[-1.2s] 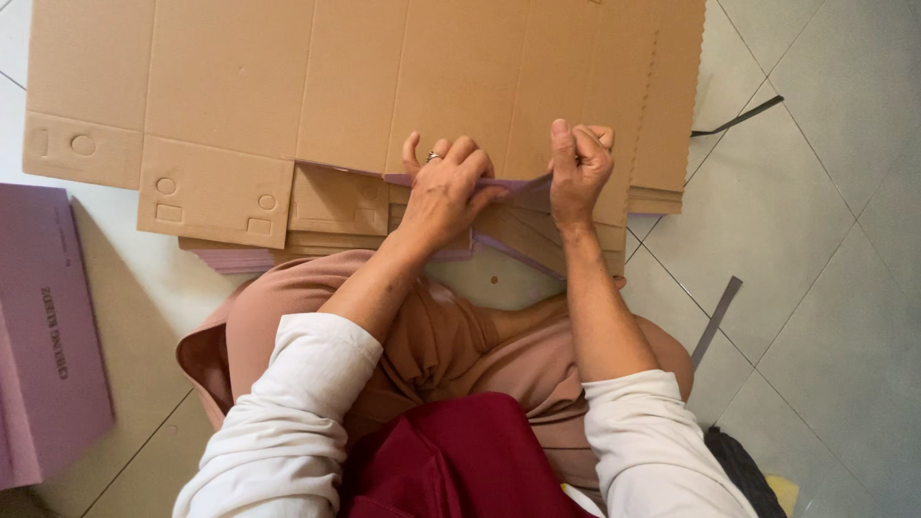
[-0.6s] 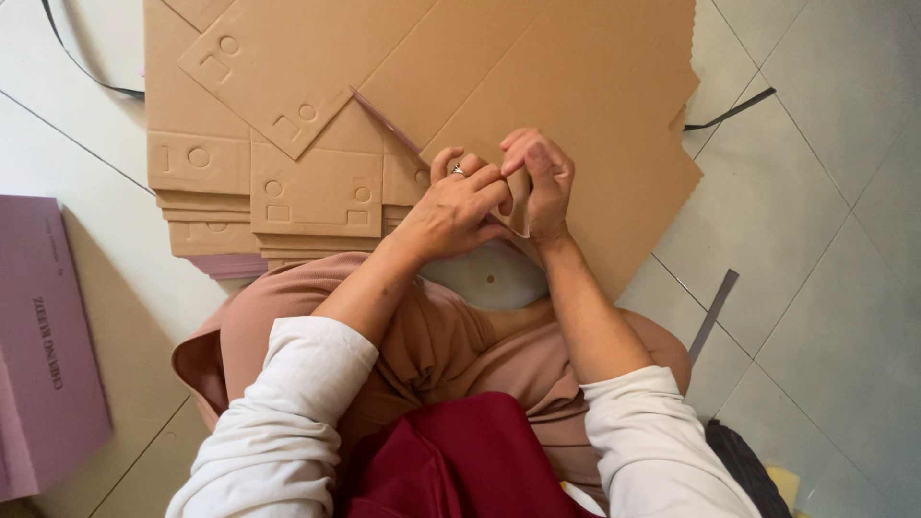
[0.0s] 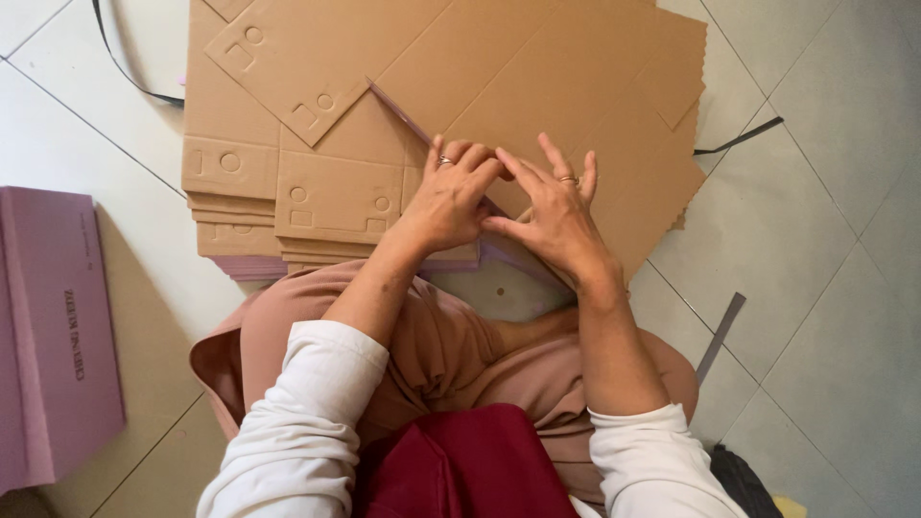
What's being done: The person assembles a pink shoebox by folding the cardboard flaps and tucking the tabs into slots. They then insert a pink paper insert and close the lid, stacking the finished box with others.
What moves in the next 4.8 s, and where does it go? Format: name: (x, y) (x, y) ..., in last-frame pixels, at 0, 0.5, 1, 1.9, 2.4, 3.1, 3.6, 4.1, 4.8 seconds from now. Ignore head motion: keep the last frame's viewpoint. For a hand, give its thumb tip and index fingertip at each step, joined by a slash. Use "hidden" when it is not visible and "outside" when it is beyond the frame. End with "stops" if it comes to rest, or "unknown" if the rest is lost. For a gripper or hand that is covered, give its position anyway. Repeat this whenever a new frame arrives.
flat cardboard shoebox blank: (497, 79) (537, 76) (546, 63) (541, 101) (542, 88) (550, 75) (564, 78) (581, 85) (448, 63)
left hand: (484, 203)/(502, 177) (369, 174)/(398, 109) (386, 208)/(437, 136) (449, 159)/(410, 131) (401, 155)/(335, 97) (423, 158)/(399, 137) (425, 118)/(410, 126) (479, 200)/(466, 167) (288, 124)/(283, 79)
right hand: (494, 211)/(503, 166) (625, 193)/(624, 163) (554, 161)/(543, 151) (498, 187)/(523, 176) (522, 183)/(534, 175) (575, 186)/(589, 186) (524, 179)/(523, 172) (501, 184)/(507, 174) (678, 204)/(729, 201)

